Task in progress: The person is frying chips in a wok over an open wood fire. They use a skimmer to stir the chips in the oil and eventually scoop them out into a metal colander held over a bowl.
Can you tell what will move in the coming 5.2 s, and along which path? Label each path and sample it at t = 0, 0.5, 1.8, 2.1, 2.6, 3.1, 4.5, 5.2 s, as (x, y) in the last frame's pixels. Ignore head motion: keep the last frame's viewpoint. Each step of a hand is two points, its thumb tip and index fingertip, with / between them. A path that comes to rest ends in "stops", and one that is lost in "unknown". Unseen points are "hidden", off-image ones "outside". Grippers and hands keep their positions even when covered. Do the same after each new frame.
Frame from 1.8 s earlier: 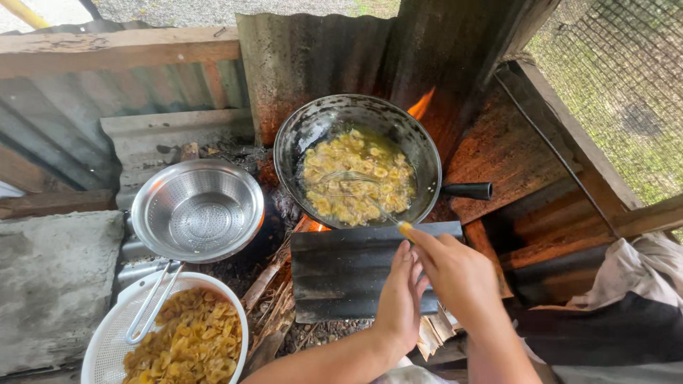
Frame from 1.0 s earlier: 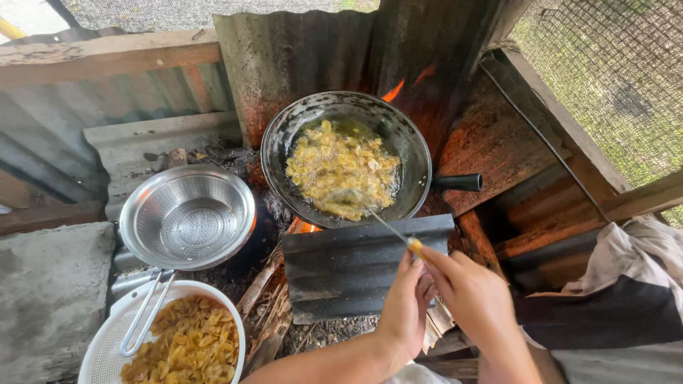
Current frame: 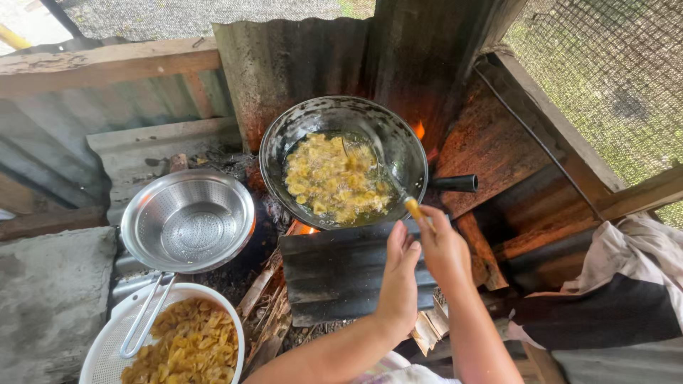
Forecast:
wire skimmer with yellow handle: (388, 179) (367, 185) (391, 167) (365, 175) (371, 197) (392, 216) (367, 177) (360, 208)
left hand: (413, 247)/(402, 225) (409, 251)/(397, 234) (413, 247)/(399, 223) (398, 240)/(382, 224) (413, 264)/(409, 247) (421, 271)/(419, 251) (397, 238)/(383, 220) (381, 244)/(394, 233)
right hand: (422, 223)/(424, 211) (410, 235)/(407, 214) (420, 218)/(421, 204) (388, 207)/(388, 191) (411, 248)/(399, 221) (449, 270)/(434, 242) (393, 202)/(395, 184) (401, 255)/(389, 226)

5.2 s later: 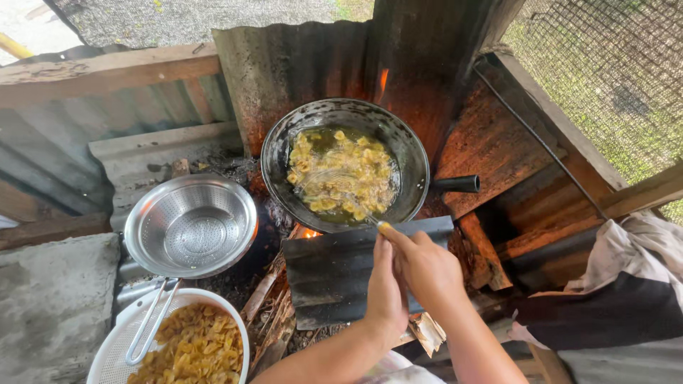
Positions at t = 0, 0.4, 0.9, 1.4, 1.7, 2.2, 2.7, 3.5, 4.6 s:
wire skimmer with yellow handle: (361, 209) (347, 177) (407, 207) (391, 206) (409, 222) (407, 208) (382, 183) (372, 200) (397, 227)
left hand: (383, 244)/(395, 234) (384, 244)/(388, 226) (423, 271)/(418, 254) (424, 268)/(424, 250) (437, 273)/(437, 259) (432, 267)/(424, 248) (401, 244)/(388, 223) (412, 253)/(404, 235) (443, 272)/(442, 250)
right hand: (402, 255)/(390, 227) (390, 228)/(377, 199) (466, 257)/(448, 231) (436, 253)/(423, 228) (472, 271)/(460, 246) (455, 242)/(453, 225) (413, 221)/(414, 206) (410, 241)/(402, 220) (461, 277)/(451, 249)

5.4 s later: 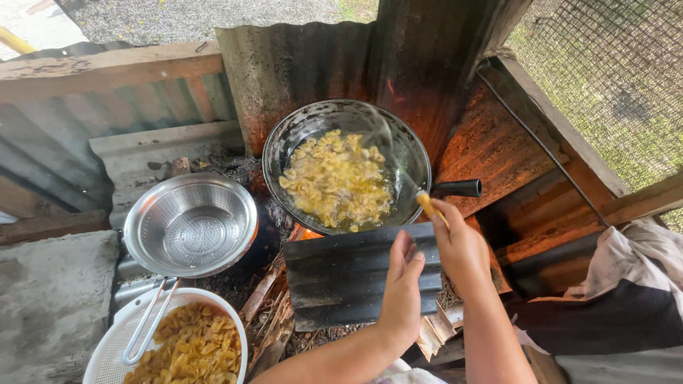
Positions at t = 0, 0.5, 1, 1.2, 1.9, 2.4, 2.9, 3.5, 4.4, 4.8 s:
wire skimmer with yellow handle: (399, 169) (377, 189) (379, 215) (384, 210) (412, 196) (391, 175) (374, 187) (390, 210) (387, 190) (363, 178)
left hand: (419, 256)/(407, 233) (406, 257)/(394, 237) (420, 258)/(420, 238) (426, 270)/(419, 248) (447, 280)/(439, 256) (417, 257)/(405, 233) (402, 254)/(393, 239) (434, 278)/(431, 255) (415, 256)/(412, 234) (397, 259)/(388, 239)
right hand: (436, 218)/(437, 204) (421, 242)/(416, 220) (428, 265)/(416, 240) (429, 260)/(418, 235) (467, 253)/(459, 230) (428, 231)/(429, 216) (421, 245)/(411, 221) (430, 256)/(421, 233) (417, 237)/(416, 221) (395, 213)/(394, 199)

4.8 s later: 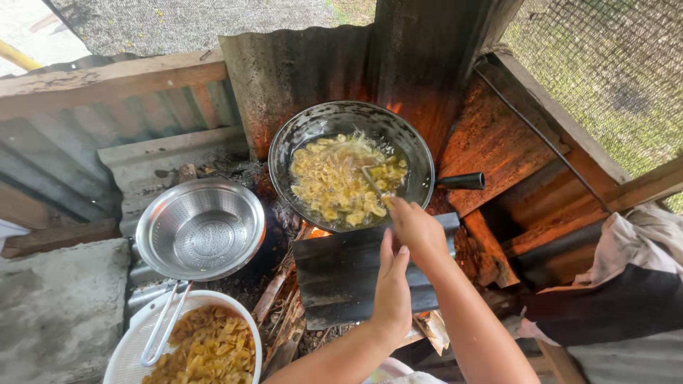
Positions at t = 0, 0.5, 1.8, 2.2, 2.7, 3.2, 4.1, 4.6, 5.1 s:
wire skimmer with yellow handle: (365, 174) (378, 198) (400, 189) (384, 190) (391, 200) (407, 190) (396, 169) (367, 179) (387, 192)
left hand: (403, 250)/(393, 232) (408, 271)/(403, 252) (287, 270)/(278, 254) (265, 275)/(251, 263) (416, 303)/(415, 281) (434, 259)/(430, 245) (445, 246)/(426, 227) (416, 244)/(401, 227) (431, 262)/(420, 246)
right hand: (398, 207)/(396, 193) (418, 250)/(411, 228) (467, 234)/(461, 221) (428, 225)/(421, 209) (444, 238)/(435, 218) (456, 231)/(446, 213) (431, 192)/(431, 180) (394, 200)/(390, 188) (429, 240)/(420, 218)

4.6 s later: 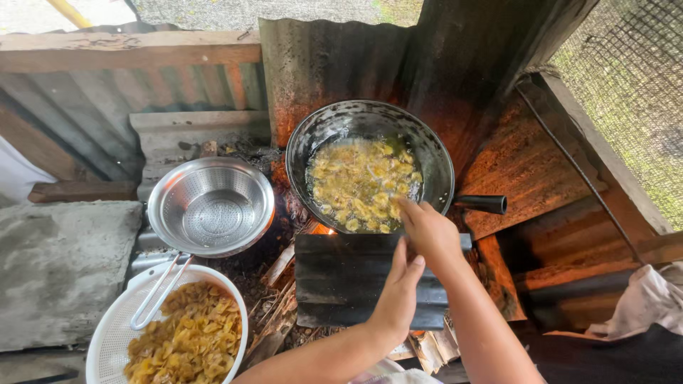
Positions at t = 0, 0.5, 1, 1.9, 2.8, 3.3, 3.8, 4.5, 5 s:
wire skimmer with yellow handle: (382, 183) (399, 200) (416, 223) (415, 207) (390, 222) (377, 221) (383, 209) (395, 156) (402, 206)
steel colander with long handle: (211, 207) (211, 207) (211, 207) (211, 207) (211, 207) (212, 205) (206, 210) (160, 151) (201, 155)
left hand: (420, 258)/(409, 239) (433, 280)/(425, 262) (453, 289)/(442, 269) (468, 275)/(452, 245) (169, 274)/(136, 256) (173, 282)/(149, 271) (168, 289)/(159, 292) (147, 304)/(141, 300) (184, 310)/(178, 302)
right hand: (406, 209)/(404, 196) (434, 257)/(428, 232) (471, 292)/(460, 260) (456, 248)/(458, 231) (442, 288)/(429, 255) (419, 276)/(411, 251) (421, 258)/(419, 235) (422, 205)/(426, 190) (446, 255)/(431, 229)

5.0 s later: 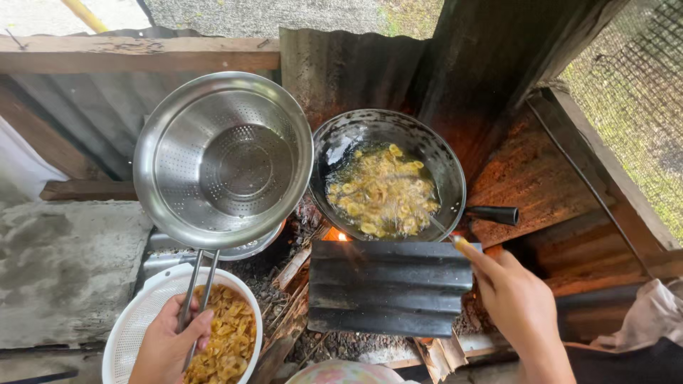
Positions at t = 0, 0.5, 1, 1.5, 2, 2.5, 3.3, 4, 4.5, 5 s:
wire skimmer with yellow handle: (425, 215) (409, 222) (408, 213) (416, 210) (449, 208) (437, 179) (456, 198) (412, 202) (441, 179) (422, 195)
steel colander with long handle: (223, 163) (239, 162) (258, 152) (255, 150) (262, 161) (256, 164) (243, 158) (249, 161) (256, 158) (255, 155)
left hand: (207, 317)/(199, 309) (222, 308)/(218, 305) (234, 303)/(233, 302) (238, 299)/(238, 296) (239, 305)/(235, 303) (232, 308)/(225, 307) (223, 294)/(217, 292) (226, 299)/(220, 298) (234, 294)/(230, 291) (232, 292)/(228, 289)
right hand: (469, 264)/(454, 238) (455, 274)/(448, 253) (446, 261)/(439, 241) (460, 259)/(458, 241) (485, 257)/(485, 239) (462, 221)/(464, 209) (483, 235)/(485, 227) (458, 226)/(446, 226) (502, 221)/(486, 220) (449, 237)/(449, 217)

